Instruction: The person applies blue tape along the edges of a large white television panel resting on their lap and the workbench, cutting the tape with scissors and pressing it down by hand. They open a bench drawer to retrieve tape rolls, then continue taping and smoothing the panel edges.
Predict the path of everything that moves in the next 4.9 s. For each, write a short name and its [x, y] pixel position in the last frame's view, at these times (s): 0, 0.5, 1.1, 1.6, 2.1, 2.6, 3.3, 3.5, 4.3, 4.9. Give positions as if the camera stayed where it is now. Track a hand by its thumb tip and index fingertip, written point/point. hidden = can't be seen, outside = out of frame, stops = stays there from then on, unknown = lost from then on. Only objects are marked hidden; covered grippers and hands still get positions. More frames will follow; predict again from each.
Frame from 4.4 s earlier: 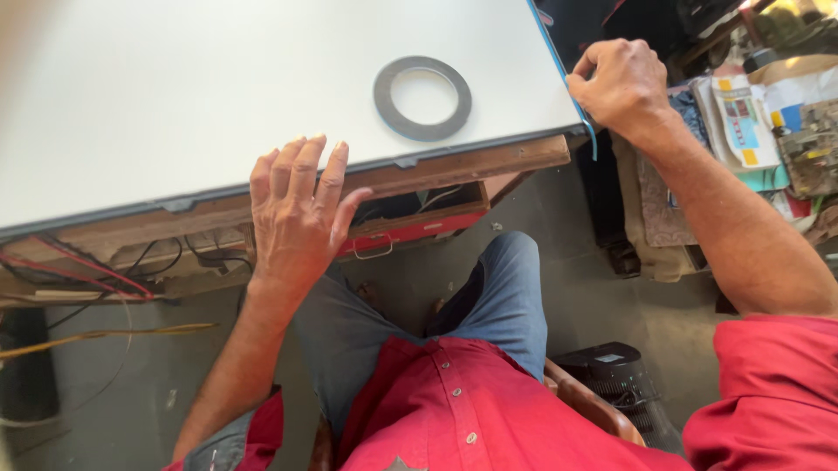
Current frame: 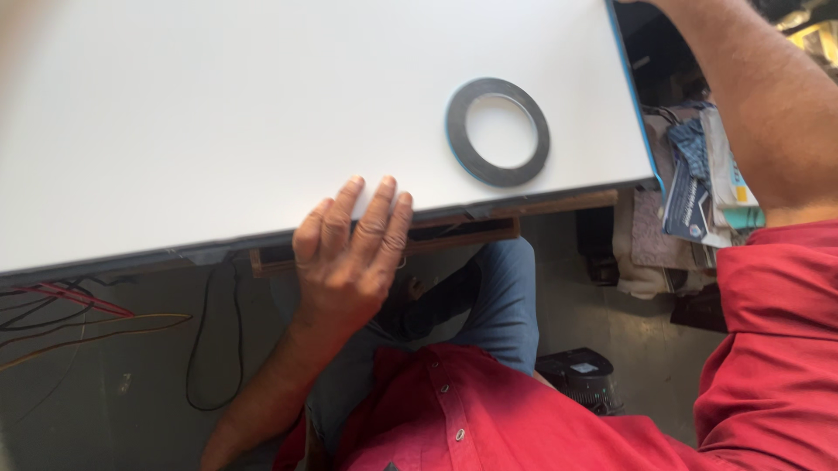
thin dark roll of blue-backed tape: [498, 132] [498, 132] [498, 132] [498, 132] [498, 132] [518, 111] [456, 120] [311, 63] outside outside
left hand: [393, 225]/[403, 194] [377, 230]/[400, 200] [382, 228]/[402, 202] [382, 230]/[404, 202] [432, 237]/[426, 204] [472, 193]/[473, 149] [449, 174]/[450, 41] [271, 58]/[232, 5] outside outside

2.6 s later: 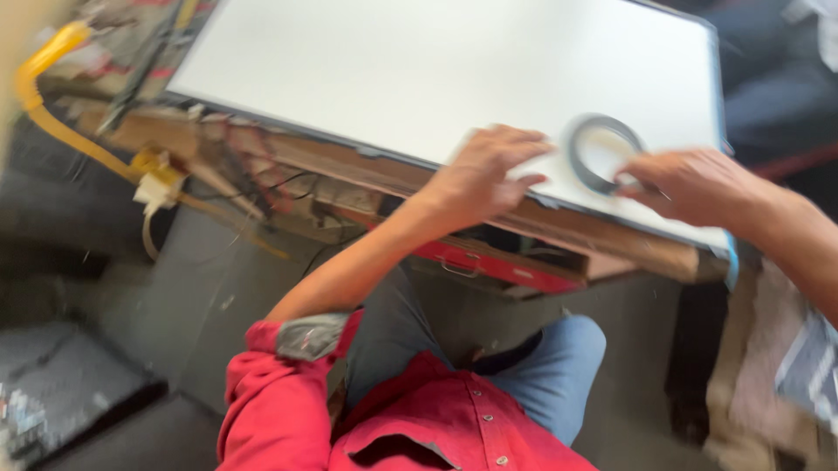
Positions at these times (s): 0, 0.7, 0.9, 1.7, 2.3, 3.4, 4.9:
thin dark roll of blue-backed tape: [605, 154] [550, 140] [464, 57] outside outside outside outside
left hand: [541, 182]/[552, 148] [526, 151]/[549, 48] [444, 42]/[437, 11] outside outside outside outside
right hand: [621, 199]/[619, 180] [577, 171]/[574, 168] [493, 46]/[475, 73] outside outside outside outside

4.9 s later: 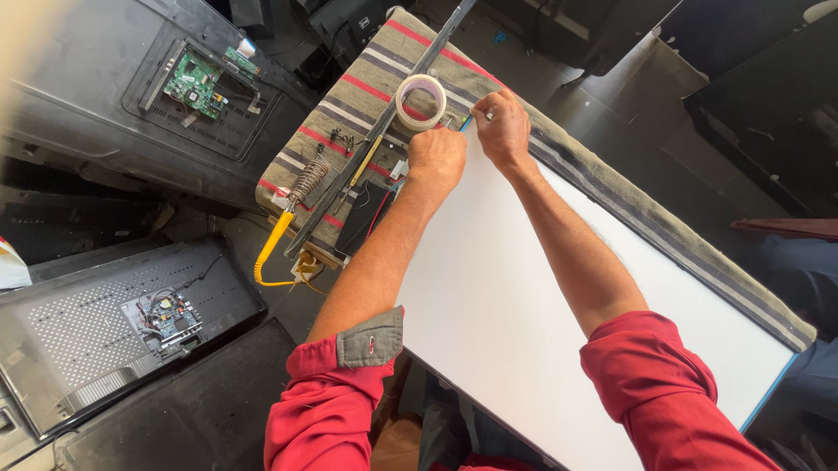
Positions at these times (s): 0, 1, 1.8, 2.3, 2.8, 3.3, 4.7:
right hand: [474, 111]/[478, 111] [477, 110]/[478, 105] [473, 114]/[478, 110] [482, 110]/[486, 111] [462, 116]/[462, 126] stops

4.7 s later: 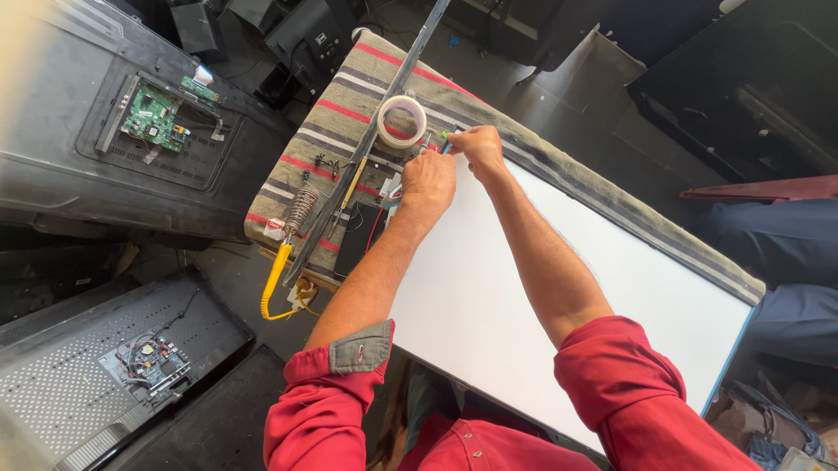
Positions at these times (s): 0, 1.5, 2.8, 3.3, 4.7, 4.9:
left hand: [442, 173]/[438, 171] [432, 179]/[431, 179] [435, 178]/[435, 177] [433, 178]/[432, 177] [426, 177]/[426, 176] [424, 185]/[423, 180]

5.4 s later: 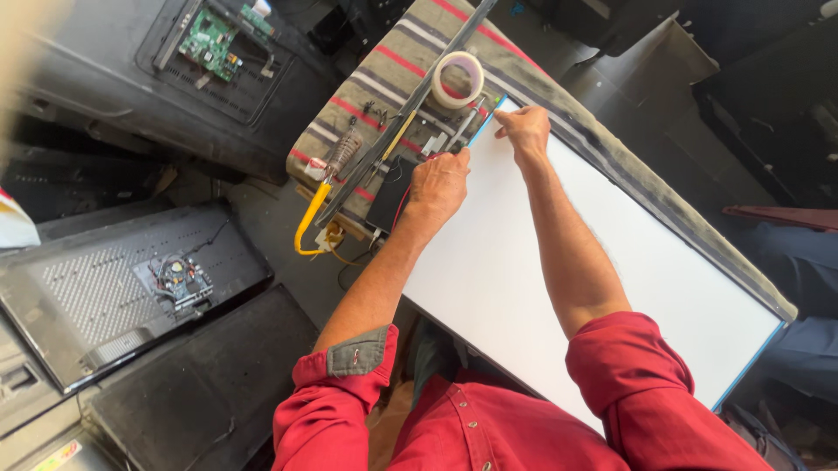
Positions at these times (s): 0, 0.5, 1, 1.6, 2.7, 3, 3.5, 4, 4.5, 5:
left hand: [468, 170]/[462, 163] [461, 181]/[455, 177] [451, 191]/[445, 187] [440, 200]/[433, 198] [456, 156]/[450, 156] [465, 149]/[457, 147] [473, 144]/[463, 140] [451, 182]/[447, 185] [443, 219]/[433, 204] [438, 210]/[427, 224]
right hand: [494, 109]/[501, 121] [488, 117]/[495, 129] [482, 123]/[490, 133] [482, 129]/[487, 139] [481, 128]/[486, 140] [482, 127]/[486, 140] [485, 124]/[487, 136] stops

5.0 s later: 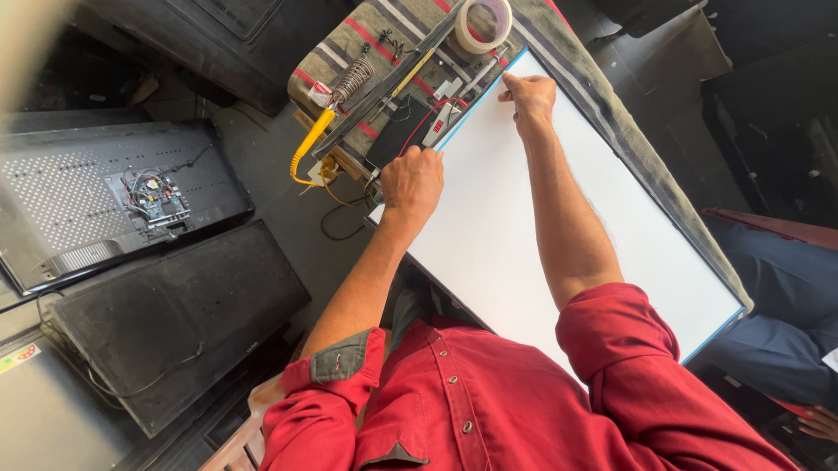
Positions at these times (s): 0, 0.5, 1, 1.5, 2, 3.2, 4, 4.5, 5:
left hand: [443, 154]/[429, 167] [430, 158]/[419, 176] [398, 212]/[395, 224] [378, 253]/[375, 254] [382, 252]/[381, 277] [378, 241]/[383, 270] stops
right hand: [503, 71]/[506, 84] [494, 74]/[500, 86] [483, 74]/[493, 84] [475, 82]/[485, 90] [476, 79]/[485, 87] [478, 82]/[487, 95] [469, 102]/[478, 111] [463, 115]/[472, 123] [457, 126]/[464, 135]

